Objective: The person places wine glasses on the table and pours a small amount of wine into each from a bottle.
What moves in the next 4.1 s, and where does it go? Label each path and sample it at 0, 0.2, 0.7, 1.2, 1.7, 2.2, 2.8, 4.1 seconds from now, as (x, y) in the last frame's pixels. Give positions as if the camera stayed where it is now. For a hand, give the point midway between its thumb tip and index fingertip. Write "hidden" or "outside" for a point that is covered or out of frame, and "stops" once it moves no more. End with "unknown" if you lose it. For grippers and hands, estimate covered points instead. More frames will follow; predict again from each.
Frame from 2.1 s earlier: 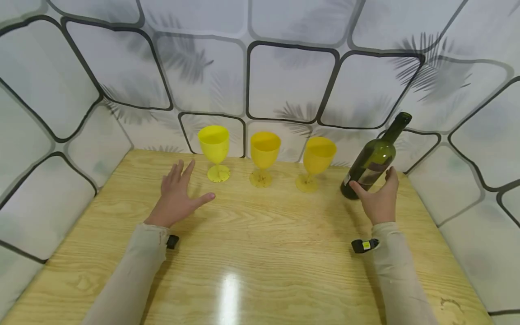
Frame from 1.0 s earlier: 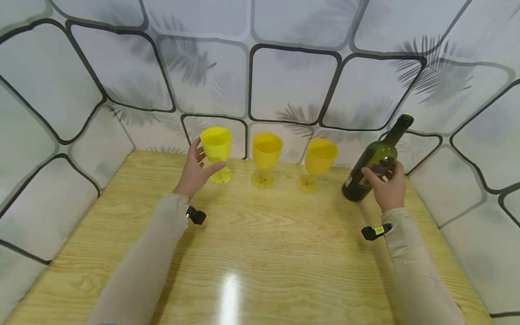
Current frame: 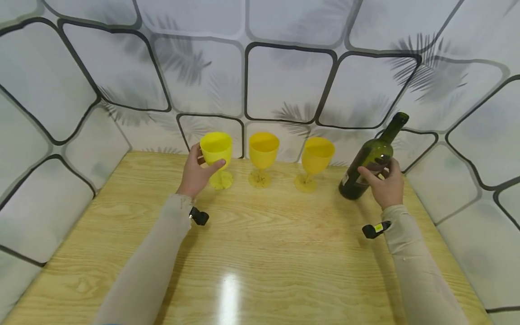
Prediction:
lemon-yellow plastic wine glass: (218, 158) (221, 164) (233, 184) (236, 188) (236, 190) (237, 193) stops
dark green wine bottle: (371, 161) (371, 160) (371, 161) (371, 162) (371, 166) (368, 171) (363, 178) (362, 183)
left hand: (216, 151) (220, 157) (233, 176) (237, 180) (239, 178) (243, 187) stops
right hand: (369, 161) (368, 162) (369, 162) (368, 163) (368, 168) (366, 172) (360, 174) (354, 178)

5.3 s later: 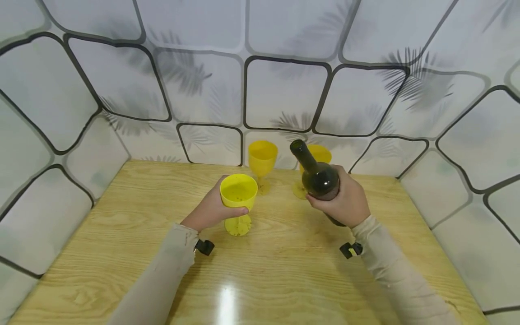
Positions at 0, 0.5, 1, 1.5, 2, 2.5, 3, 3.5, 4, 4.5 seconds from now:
dark green wine bottle: (322, 183) (310, 183) (308, 184) (309, 183) (309, 182) (309, 181) (308, 181) stops
right hand: (315, 182) (304, 185) (299, 187) (301, 187) (300, 186) (299, 184) stops

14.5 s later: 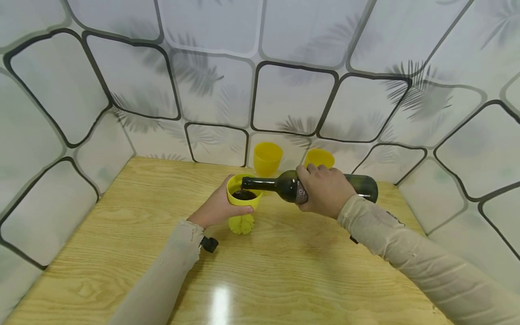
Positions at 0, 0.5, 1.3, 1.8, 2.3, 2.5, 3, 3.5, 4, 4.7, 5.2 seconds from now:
lemon-yellow plastic wine glass: (244, 201) (244, 202) (244, 201) (244, 201) (244, 202) (244, 201) (243, 201) (243, 201) (243, 201) (241, 197) (234, 177)
dark green wine bottle: (310, 187) (310, 188) (308, 192) (303, 196) (309, 192) (324, 190) (358, 192) (369, 196) (376, 199) stops
left hand: (250, 194) (250, 194) (250, 194) (250, 194) (250, 194) (250, 194) (249, 194) (250, 194) (250, 194) (247, 189) (235, 166)
right hand: (301, 191) (301, 192) (297, 193) (293, 198) (302, 193) (317, 187) (351, 188) (363, 190) (370, 193) stops

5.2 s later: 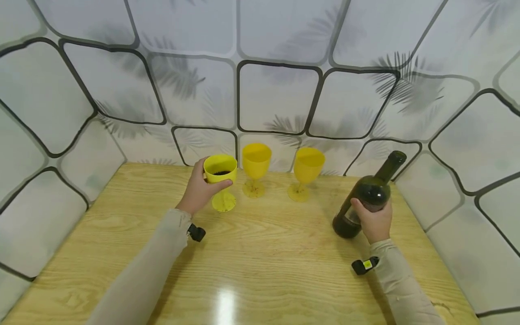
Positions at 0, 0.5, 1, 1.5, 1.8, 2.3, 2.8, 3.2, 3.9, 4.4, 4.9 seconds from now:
lemon-yellow plastic wine glass: (222, 180) (217, 167) stops
golden-yellow plastic wine glass: (256, 168) (256, 168) (256, 168) (256, 168) (256, 168) (257, 170) (258, 191) (252, 205) stops
dark green wine bottle: (368, 197) (367, 197) (368, 197) (368, 196) (368, 196) (369, 196) (368, 196) (368, 197) (367, 197) (345, 192) (325, 191)
left hand: (223, 168) (216, 155) (213, 167) (249, 179) (253, 167) (254, 166) (257, 187) (250, 200) stops
right hand: (361, 192) (362, 192) (361, 192) (362, 192) (361, 192) (362, 192) (362, 192) (362, 192) (359, 192) (338, 189) (318, 192)

